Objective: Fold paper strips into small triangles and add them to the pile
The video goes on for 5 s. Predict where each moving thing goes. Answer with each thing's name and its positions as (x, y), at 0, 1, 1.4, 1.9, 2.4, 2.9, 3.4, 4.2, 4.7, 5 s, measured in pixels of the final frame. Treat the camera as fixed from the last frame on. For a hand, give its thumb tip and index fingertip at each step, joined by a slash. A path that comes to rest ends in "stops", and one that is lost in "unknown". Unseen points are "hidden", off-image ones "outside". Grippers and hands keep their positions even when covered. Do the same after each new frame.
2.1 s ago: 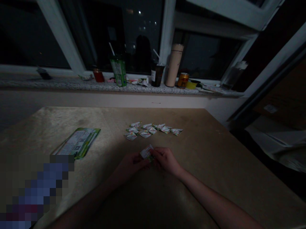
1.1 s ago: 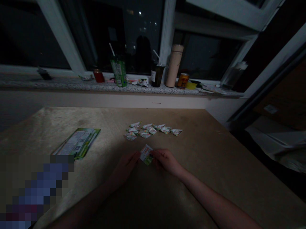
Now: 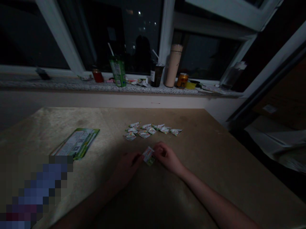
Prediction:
left hand: (144, 156)/(144, 160) (144, 168)/(146, 162) (144, 165)/(146, 161) (144, 160)/(143, 158) (143, 156)/(143, 156) (151, 172)/(150, 158) (157, 188)/(151, 162) (157, 189)/(152, 160) stops
right hand: (153, 153)/(153, 150) (151, 169)/(152, 161) (150, 169)/(152, 162) (150, 157)/(152, 159) (151, 155)/(153, 157) (152, 155)/(152, 156) (153, 155)/(153, 154) (153, 156)/(152, 154) (158, 162)/(153, 161) (158, 163)/(154, 161)

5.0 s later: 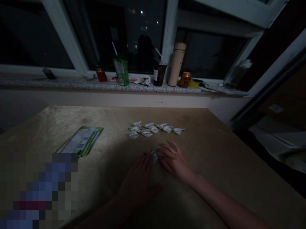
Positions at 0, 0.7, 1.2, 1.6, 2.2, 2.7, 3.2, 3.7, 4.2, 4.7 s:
left hand: (160, 188)/(154, 158) (155, 188)/(153, 159) (150, 181)/(148, 158) (150, 181)/(146, 157) (148, 172)/(148, 155) (151, 182)/(155, 156) (149, 172)/(157, 164) (147, 166)/(151, 161) (145, 162)/(151, 162) (147, 162)/(149, 157)
right hand: (161, 161)/(156, 160) (156, 163)/(151, 159) (155, 166)/(150, 160) (158, 164)/(153, 159) (158, 162)/(155, 158) (156, 161)/(158, 159) (161, 157)/(159, 158) (157, 163)/(156, 162) (155, 164)/(155, 163) (154, 158)/(157, 158)

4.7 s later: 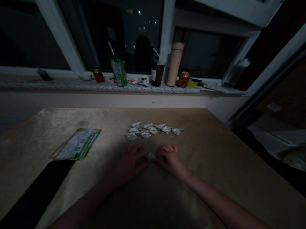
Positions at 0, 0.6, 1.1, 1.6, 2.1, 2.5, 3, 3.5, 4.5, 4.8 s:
left hand: (146, 164)/(148, 159) (145, 157)/(145, 158) (145, 163)/(152, 157) (158, 187)/(155, 162) (158, 192)/(155, 161) (158, 190)/(153, 160) (160, 190)/(155, 161) (159, 189)/(153, 161) (151, 186)/(146, 161) (151, 187)/(146, 162)
right hand: (154, 160)/(157, 159) (155, 155)/(155, 156) (155, 156)/(155, 156) (156, 156)/(155, 156) (156, 165)/(151, 160) (159, 166)/(154, 161) (161, 165)/(156, 163) (159, 167)/(153, 165) (158, 168)/(149, 162) (160, 165)/(154, 162)

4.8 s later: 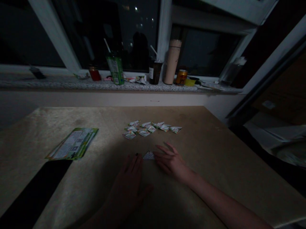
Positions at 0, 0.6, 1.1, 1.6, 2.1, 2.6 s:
left hand: (150, 185)/(144, 160) (147, 160)/(151, 157) (145, 159)/(151, 156) (151, 161)/(155, 153) (153, 164)/(155, 153) (148, 160)/(149, 151)
right hand: (158, 163)/(152, 160) (157, 161)/(153, 160) (160, 158)/(156, 158) (152, 158)/(155, 153) (153, 158)/(153, 154) (157, 160)/(147, 154)

